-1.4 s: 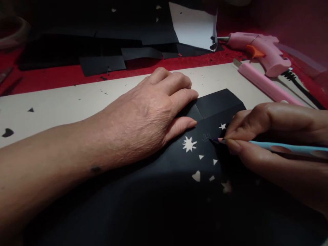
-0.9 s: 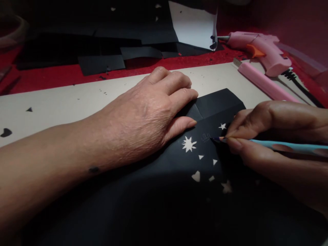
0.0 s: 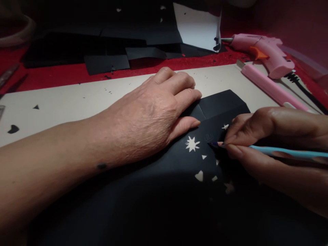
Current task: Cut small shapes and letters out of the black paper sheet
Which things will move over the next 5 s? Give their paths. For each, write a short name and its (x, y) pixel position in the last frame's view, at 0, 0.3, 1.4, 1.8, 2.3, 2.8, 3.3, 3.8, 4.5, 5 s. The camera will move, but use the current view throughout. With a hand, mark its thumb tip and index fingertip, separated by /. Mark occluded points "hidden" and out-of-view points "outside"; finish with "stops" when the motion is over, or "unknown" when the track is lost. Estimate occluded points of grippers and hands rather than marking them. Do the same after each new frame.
light blue patterned pencil: (290, 152) (289, 153) (287, 154) (286, 153) (286, 146) (287, 149) (285, 151) (285, 152) (286, 152) (288, 151)
right hand: (232, 145)/(235, 158) (229, 144)/(231, 155) (228, 148)/(230, 161) (228, 149)/(228, 160) (230, 140)/(237, 155) (235, 141)/(244, 150) (225, 140)/(224, 150) (225, 150)/(228, 153) (231, 144)/(235, 161) (225, 146)/(234, 159)

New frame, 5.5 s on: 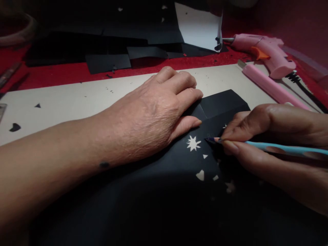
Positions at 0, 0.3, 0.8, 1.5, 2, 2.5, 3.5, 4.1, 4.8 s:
light blue patterned pencil: (290, 149) (289, 150) (289, 149) (287, 148) (288, 149) (287, 148) (292, 141) hidden hidden
right hand: (225, 142)/(226, 153) (225, 143)/(225, 151) (223, 143)/(225, 150) (222, 144)/(227, 151) (262, 145)/(246, 145) (226, 141)/(230, 150) (226, 135)/(238, 146) (243, 110)/(251, 112) (244, 103)/(240, 99)

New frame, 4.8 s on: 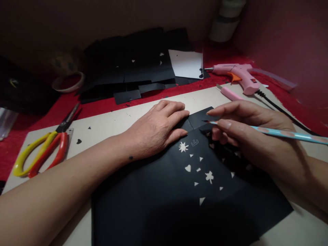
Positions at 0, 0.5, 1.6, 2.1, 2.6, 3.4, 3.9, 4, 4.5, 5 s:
light blue patterned pencil: (277, 133) (295, 141) (280, 165) (241, 132) (223, 103) stops
pink craft knife: (234, 96) (234, 96) (234, 96) (234, 96) (261, 103) hidden (307, 139) (291, 138) (241, 125) (237, 123)
black paper sheet with cut-out shapes: (177, 188) (177, 188) (177, 188) (177, 188) (151, 176) (169, 181) (179, 195) (181, 193) stops
left hand: (190, 134)/(191, 115) (187, 133)/(189, 114) (180, 142)/(172, 116) (162, 130)/(155, 114) (161, 164)/(154, 123) (178, 182)/(167, 136) (194, 186)/(178, 131) (193, 184)/(181, 131) (191, 180)/(183, 132) (191, 178)/(183, 133)
right hand: (210, 120)/(208, 117) (219, 115)/(217, 114) (252, 140)/(242, 146) (217, 128)/(211, 116) unknown

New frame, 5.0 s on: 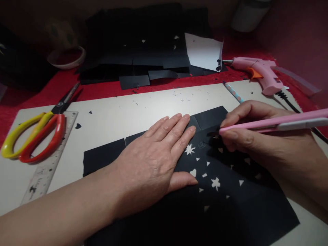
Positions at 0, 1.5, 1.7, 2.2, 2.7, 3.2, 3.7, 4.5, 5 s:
pink craft knife: (279, 124) (262, 140) (261, 140) (263, 140) (263, 141) (262, 141) (263, 137) (260, 140) (260, 139)
right hand: (216, 135)/(224, 131) (213, 146)/(215, 143) (212, 147)/(215, 145) (214, 149)/(218, 146) (214, 147)/(217, 144) (213, 149)/(214, 143) (214, 146)/(216, 141) (213, 149)/(214, 143) (211, 148)/(214, 142)

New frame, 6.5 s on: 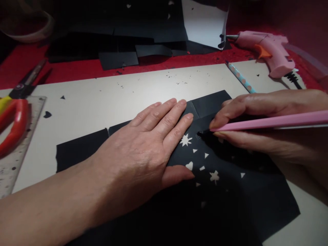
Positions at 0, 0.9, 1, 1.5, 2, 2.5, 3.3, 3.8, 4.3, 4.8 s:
pink craft knife: (274, 122) (273, 125) (273, 125) (282, 120) (277, 144) (266, 145) (263, 145) (262, 145) (261, 147) (259, 147)
black paper sheet with cut-out shapes: (181, 186) (181, 186) (181, 186) (181, 186) (178, 192) stops
left hand: (190, 164)/(190, 115) (192, 164)/(190, 114) (191, 163)/(189, 115) (194, 163)/(192, 116) (198, 157)/(192, 118) (193, 154)/(191, 118) (195, 159)/(192, 118) (195, 159)/(191, 118) (195, 158)/(190, 117) (195, 156)/(189, 118)
right hand: (211, 131)/(211, 132) (218, 134)/(217, 132) (217, 135)/(218, 133) (222, 126)/(224, 127) (213, 133)/(221, 135) (209, 135)/(219, 136) (208, 133)/(216, 136) (208, 136)/(216, 136) (211, 135)/(218, 138) (208, 136)/(219, 139)

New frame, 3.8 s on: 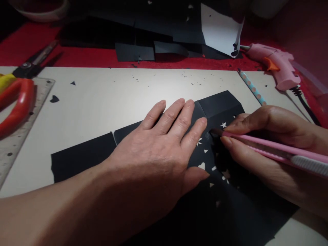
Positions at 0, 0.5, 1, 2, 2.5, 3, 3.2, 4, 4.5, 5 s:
right hand: (220, 137)/(228, 138) (223, 137)/(230, 141) (221, 137)/(230, 141) (228, 139)/(233, 142) (222, 137)/(228, 140) (223, 137)/(229, 138) (222, 137)/(227, 141) (221, 139)/(228, 142) (225, 137)/(232, 142) (241, 139)/(244, 137)

